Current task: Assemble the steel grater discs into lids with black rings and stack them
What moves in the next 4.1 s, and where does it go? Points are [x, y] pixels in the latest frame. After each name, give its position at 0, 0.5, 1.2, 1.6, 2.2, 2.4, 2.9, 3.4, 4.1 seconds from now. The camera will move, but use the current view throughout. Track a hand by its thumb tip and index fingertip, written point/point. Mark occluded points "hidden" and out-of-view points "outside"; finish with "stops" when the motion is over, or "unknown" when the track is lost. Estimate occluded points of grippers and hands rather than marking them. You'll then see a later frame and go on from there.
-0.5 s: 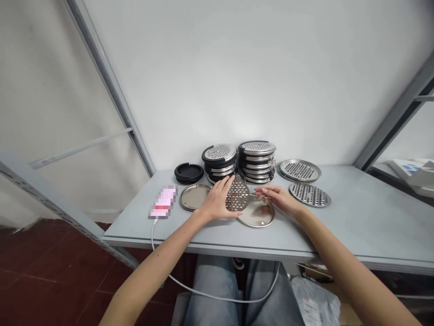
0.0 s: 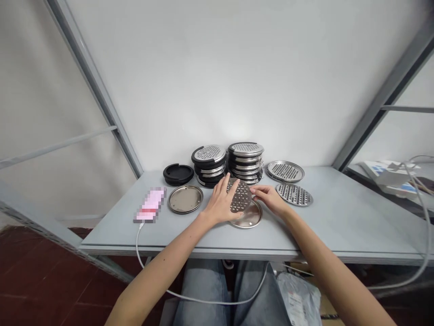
perforated steel grater disc: [239, 196] [261, 189] [298, 191] [297, 191] [294, 192] stops
left hand: [243, 214]/[240, 180] [232, 206]/[227, 187] [233, 206]/[231, 197] [232, 206]/[231, 198] [233, 207]/[231, 198] [238, 216]/[234, 198] [232, 214]/[233, 196] [231, 208]/[228, 193] [238, 235]/[234, 195]
right hand: [251, 190]/[246, 190] [273, 179]/[270, 181] [315, 189]/[319, 190] [314, 190]/[316, 191] [307, 190]/[308, 190] [304, 191]/[306, 190] [303, 191]/[299, 185] [243, 200]/[239, 196] [245, 205]/[240, 197]

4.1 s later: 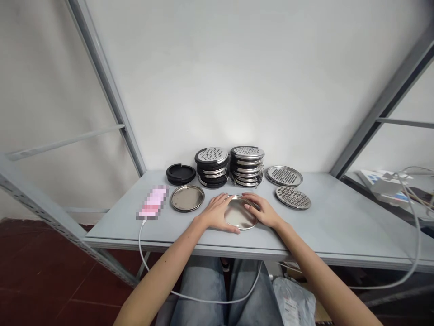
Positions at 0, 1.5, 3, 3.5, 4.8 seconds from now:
plain round steel lid: [239, 212] [238, 210] [239, 199] [236, 200] [188, 196]
left hand: [237, 234]/[235, 196] [239, 231]/[235, 193] [245, 221]/[232, 186] [249, 228]/[236, 183] [203, 205]/[189, 188]
right hand: [245, 205]/[240, 198] [246, 203]/[243, 196] [252, 199]/[250, 189] [250, 203]/[245, 188] [246, 202]/[243, 198]

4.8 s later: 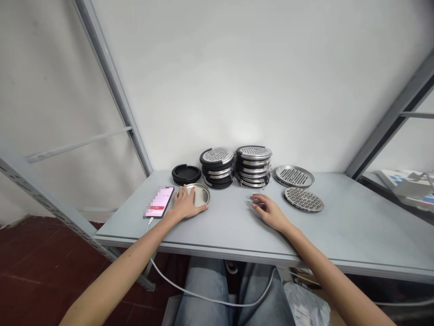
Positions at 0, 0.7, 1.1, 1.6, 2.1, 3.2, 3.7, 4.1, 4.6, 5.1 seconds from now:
steel lid with grater top: [218, 155] [218, 155] [218, 155] [216, 152] [227, 147] [239, 198] [236, 199] stops
black ring holder: [217, 160] [217, 160] [217, 160] [215, 157] [223, 153] [235, 204] stops
left hand: [209, 207]/[194, 188] [211, 177]/[208, 162] [216, 168]/[219, 158] [216, 160]/[217, 153] [218, 164]/[223, 153] [230, 212]/[236, 202] [231, 214]/[236, 205] [232, 218]/[236, 210] stops
right hand: [253, 204]/[250, 199] [252, 206]/[248, 202] [253, 206]/[249, 203] [253, 206]/[248, 204] [254, 202]/[251, 194] [261, 197]/[257, 191] [260, 204]/[256, 198] [252, 213]/[247, 199] [245, 219]/[239, 205] [248, 217]/[241, 203]

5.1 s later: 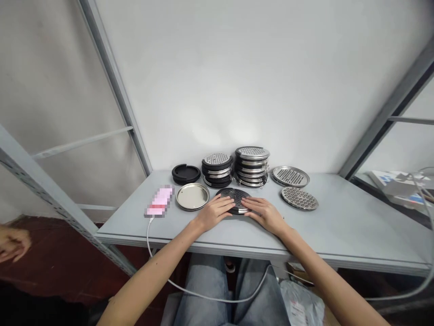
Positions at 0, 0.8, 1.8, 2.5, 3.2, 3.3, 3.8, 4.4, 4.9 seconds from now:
steel lid with grater top: [234, 199] [235, 200] [240, 194] [243, 196] [252, 198] [257, 197] [264, 193] [254, 195] [240, 195]
black ring holder: [232, 203] [233, 204] [230, 201] [230, 203] [231, 204] [232, 204] [236, 207] [235, 207] [240, 214]
left hand: [231, 215]/[237, 206] [231, 217]/[236, 208] [228, 211]/[231, 200] [230, 216]/[230, 209] [229, 221]/[228, 214] [228, 220]/[228, 213] [231, 222]/[231, 201] [230, 222]/[223, 192] [238, 213]/[220, 179]
right hand: [246, 214]/[240, 202] [243, 219]/[238, 204] [253, 204]/[254, 193] [254, 207]/[250, 200] [267, 210]/[265, 204] [273, 207]/[272, 201] [274, 205]/[274, 196] [268, 205]/[263, 197] [244, 207]/[237, 200]

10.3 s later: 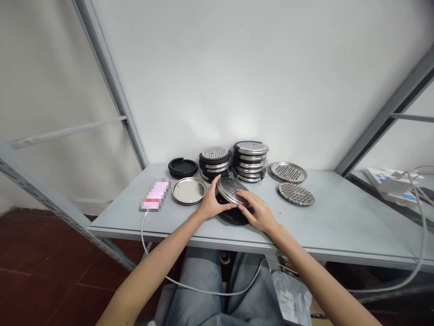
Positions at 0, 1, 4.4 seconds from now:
steel lid with grater top: [234, 192] [258, 194] [255, 195]
black ring holder: [237, 210] [234, 205] [182, 160]
left hand: [235, 206]/[221, 175] [216, 202]/[230, 189] [179, 173]/[173, 160]
right hand: [241, 206]/[236, 192] [273, 203]/[267, 194] [189, 153]/[191, 146]

